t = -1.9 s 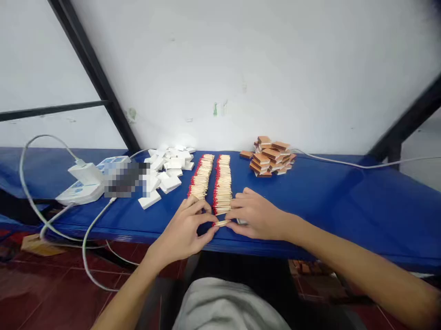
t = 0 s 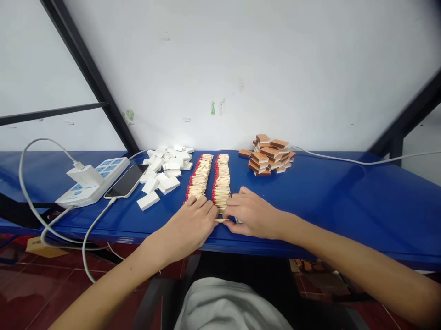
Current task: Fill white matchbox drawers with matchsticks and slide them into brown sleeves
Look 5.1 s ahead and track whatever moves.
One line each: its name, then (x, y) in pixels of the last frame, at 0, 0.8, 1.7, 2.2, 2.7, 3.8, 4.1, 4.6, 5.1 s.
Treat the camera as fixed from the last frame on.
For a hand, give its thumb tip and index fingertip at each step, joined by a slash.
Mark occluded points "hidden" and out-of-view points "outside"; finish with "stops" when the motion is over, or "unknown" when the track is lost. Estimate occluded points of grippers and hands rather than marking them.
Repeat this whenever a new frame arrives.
white matchbox drawer: (242, 218) (242, 218) (242, 218) (247, 214) (243, 217) (233, 218) (230, 220) (227, 217) (227, 214)
small bunch of red-tipped matchsticks: (222, 220) (225, 214) (244, 216) (245, 215) (242, 218) (233, 218) (230, 220) (227, 217) (227, 214)
left hand: (217, 220)/(212, 224) (220, 216)/(218, 216) (224, 209)/(224, 218) (229, 215)/(225, 217) (219, 215)/(219, 216) (197, 290)/(193, 306) (208, 283)/(216, 281) (215, 228)/(218, 221) (219, 225)/(223, 220)
right hand: (226, 222)/(232, 223) (231, 215)/(236, 216) (254, 212)/(250, 215) (253, 225)/(245, 220) (251, 222)/(249, 227) (245, 226)/(237, 219) (242, 229)/(241, 222) (238, 225)/(240, 224) (237, 219)/(231, 217)

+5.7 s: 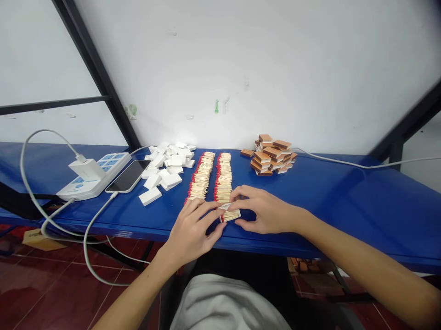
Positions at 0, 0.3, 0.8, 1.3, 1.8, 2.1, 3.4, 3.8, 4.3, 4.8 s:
white matchbox drawer: (229, 212) (229, 213) (226, 226) (224, 231) (224, 231) (223, 233) stops
small bunch of red-tipped matchsticks: (231, 215) (230, 217) (226, 232) (224, 237) (224, 237) (223, 240) stops
left hand: (222, 222)/(226, 214) (222, 222)/(226, 214) (215, 237)/(221, 228) (213, 238)/(222, 227) (215, 240)/(222, 226) (213, 242)/(222, 230) (212, 243)/(220, 231) stops
right hand: (238, 221)/(229, 216) (236, 223)/(229, 218) (227, 196)/(231, 201) (229, 207)/(228, 207) (226, 211)/(226, 213) (228, 211)/(227, 216) (230, 214)/(233, 220) (230, 215)/(228, 218) (231, 216)/(230, 222) (231, 217)/(226, 223)

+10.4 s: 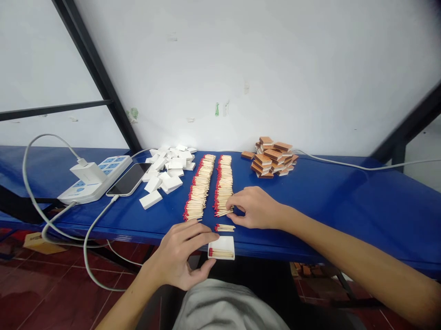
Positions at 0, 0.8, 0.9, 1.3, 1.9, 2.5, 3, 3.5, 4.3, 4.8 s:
right hand: (232, 214)/(231, 214) (231, 217)/(232, 222) (231, 219)/(232, 223) (231, 221)/(232, 224) (231, 218)/(229, 223) (229, 222)/(222, 223) (233, 219)/(231, 224) (239, 220)/(239, 221) (238, 220)/(236, 221) (237, 220)/(235, 222)

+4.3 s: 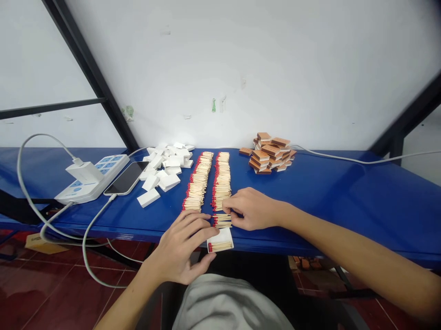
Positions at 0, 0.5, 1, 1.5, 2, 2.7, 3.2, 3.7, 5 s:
bunch of red-tipped matchsticks: (223, 221) (222, 221) (221, 221) (222, 219) (222, 217) (223, 215) (223, 214) (222, 214) (228, 214)
right hand: (236, 216)/(234, 218) (235, 216)/(233, 218) (226, 221)/(228, 220) (226, 225)/(230, 222) (224, 222)/(225, 221) (226, 217)/(227, 218) (229, 217)/(229, 219) (228, 216)/(232, 219) (234, 217)/(235, 219)

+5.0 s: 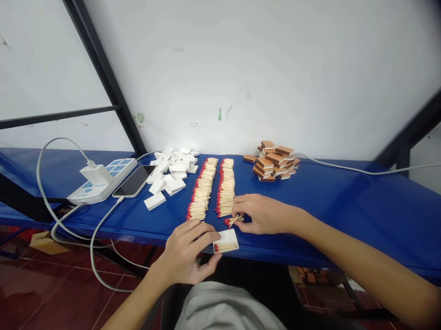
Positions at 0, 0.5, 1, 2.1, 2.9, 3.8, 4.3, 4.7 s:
bunch of red-tipped matchsticks: (233, 220) (234, 221) (234, 222) (234, 219) (224, 235) (226, 240) (223, 244) (223, 242)
right hand: (238, 223)/(240, 225) (240, 225)/(236, 222) (238, 226)/(235, 226) (236, 223)/(231, 226) (227, 239)/(219, 239) (228, 230)/(228, 236) (239, 231)/(240, 223) (238, 226)/(239, 227)

